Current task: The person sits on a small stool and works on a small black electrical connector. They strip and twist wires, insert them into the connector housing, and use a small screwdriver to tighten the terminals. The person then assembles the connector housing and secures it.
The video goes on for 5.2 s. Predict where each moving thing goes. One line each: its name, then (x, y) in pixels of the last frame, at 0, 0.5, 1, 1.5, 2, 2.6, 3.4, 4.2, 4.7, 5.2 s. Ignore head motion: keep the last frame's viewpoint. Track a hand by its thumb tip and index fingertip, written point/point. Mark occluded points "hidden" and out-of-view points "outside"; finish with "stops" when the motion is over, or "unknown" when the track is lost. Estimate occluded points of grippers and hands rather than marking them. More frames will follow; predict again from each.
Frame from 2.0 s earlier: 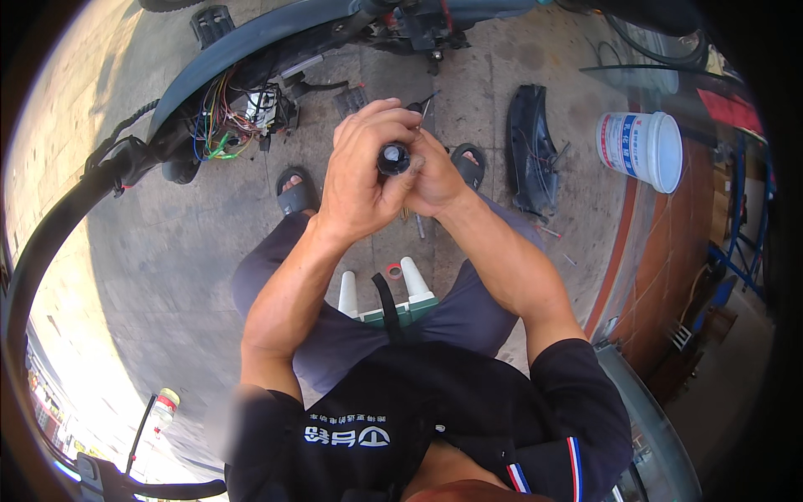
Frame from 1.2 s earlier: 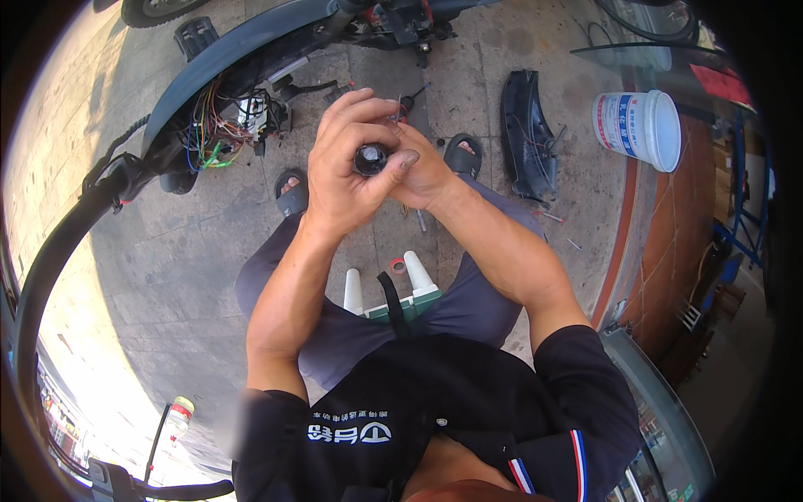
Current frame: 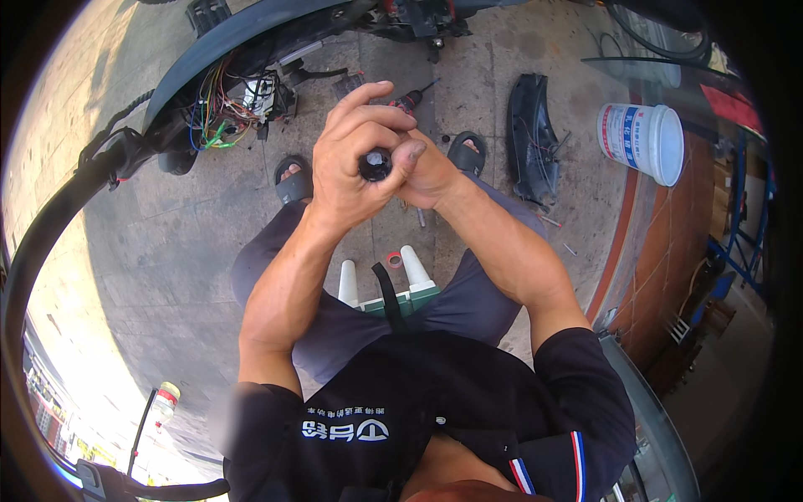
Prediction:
right hand: (372, 137)/(355, 134) (376, 144)/(349, 126) (378, 147)/(349, 134) (375, 139)/(348, 131) (368, 137)/(355, 145) (384, 144)/(359, 135) (394, 148)/(353, 131) stops

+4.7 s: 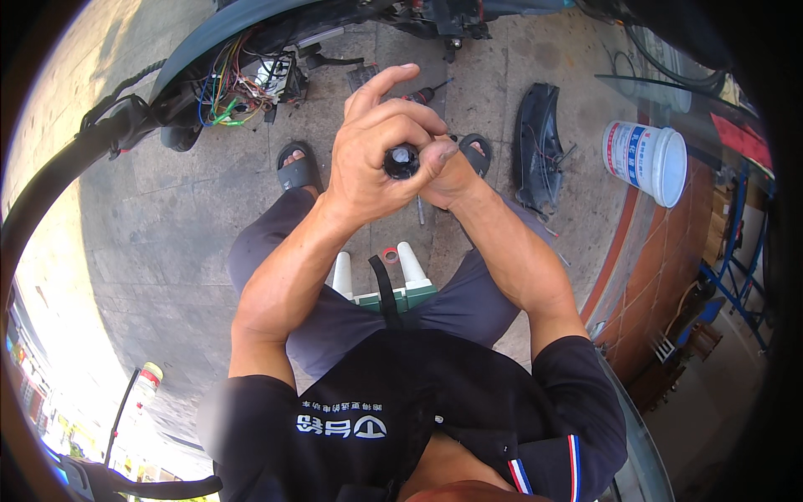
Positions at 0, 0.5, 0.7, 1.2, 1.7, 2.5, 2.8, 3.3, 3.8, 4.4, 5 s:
black cylindrical housing: (401, 161) (402, 159) (401, 157) (400, 152) (390, 151) (394, 142) stops
left hand: (442, 149)/(424, 147) (446, 147)/(426, 145) (444, 145)/(427, 144) (439, 146)/(426, 140) (436, 147)/(432, 118) (433, 121)/(424, 119) (433, 124)/(419, 122) (434, 126)/(418, 125) (434, 124)/(416, 120) (434, 116)/(417, 120) (438, 126)/(419, 122)
right hand: (412, 140)/(374, 124) (412, 137)/(375, 121) (410, 139)/(379, 125) (400, 133)/(378, 120) (411, 106)/(387, 121) stops

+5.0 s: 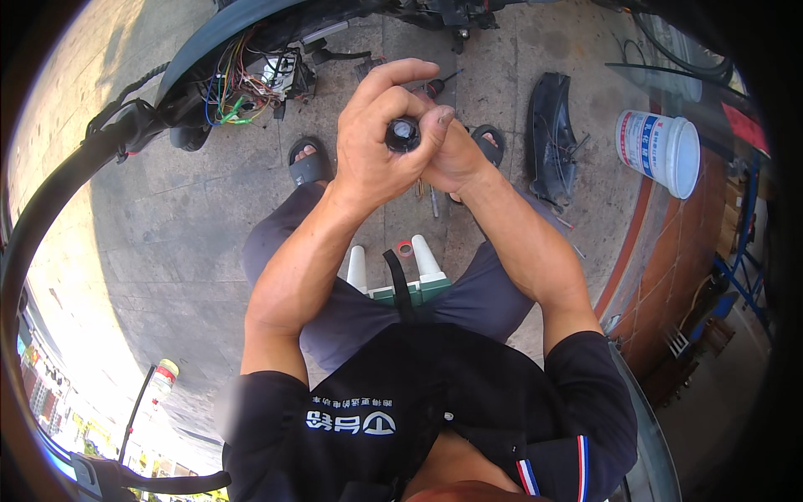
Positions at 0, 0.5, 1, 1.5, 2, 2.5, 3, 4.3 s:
black cylindrical housing: (403, 134) (401, 134) (397, 133) (400, 133) (400, 131) (400, 132) (402, 152) (436, 174)
left hand: (445, 118)/(426, 114) (446, 118)/(426, 114) (447, 118)/(425, 115) (443, 115)/(425, 116) (449, 120)/(431, 117) (446, 114)/(439, 130) (449, 132)/(446, 146) (480, 157)/(465, 161)
right hand: (416, 99)/(393, 115) (417, 98)/(396, 112) (420, 104)/(396, 129) (412, 104)/(398, 131) (435, 103)/(394, 125) (441, 116)/(404, 137) (436, 130)/(410, 137) (436, 161)/(417, 154)

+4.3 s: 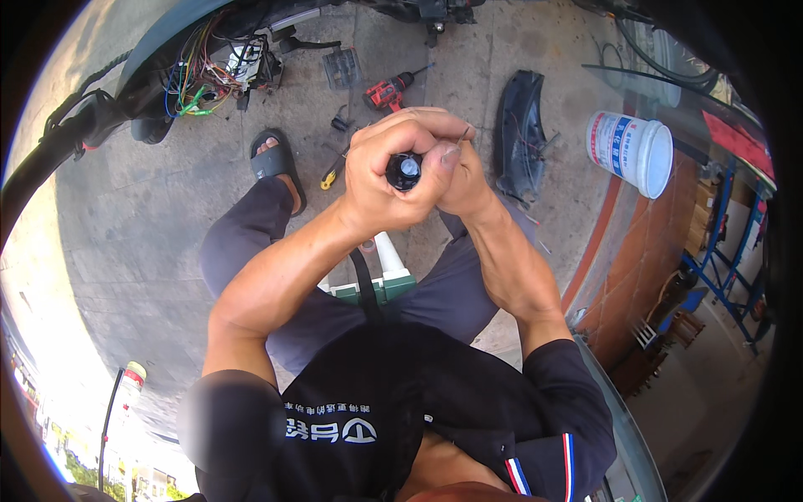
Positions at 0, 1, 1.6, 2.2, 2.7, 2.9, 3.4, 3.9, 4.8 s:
black cylindrical housing: (404, 171) (409, 156) (410, 126) (376, 127) (333, 99) (328, 91) (322, 91) (304, 92) (320, 91)
key with black head: hidden hidden hidden (435, 92) (383, 111) (364, 116) (326, 126) (315, 126) (336, 129)
steel spring with long hook: hidden hidden hidden (463, 99) (418, 125) (377, 155) (386, 121) (426, 118) (438, 122)
left hand: (453, 154)/(436, 158) (462, 149)/(447, 140) (440, 134)/(420, 95) (396, 137)/(381, 105) (311, 83)/(341, 74) (306, 78)/(340, 72) (299, 64)/(334, 78) (285, 58)/(312, 84) (297, 66)/(335, 78)
right hand: (404, 157)/(383, 149) (418, 132)/(393, 131) (443, 89)/(418, 99) (422, 80)/(421, 82) (367, 128)/(375, 97) (339, 164)/(347, 117) (391, 106)/(373, 87) (412, 82)/(398, 57) (388, 113)/(380, 81)

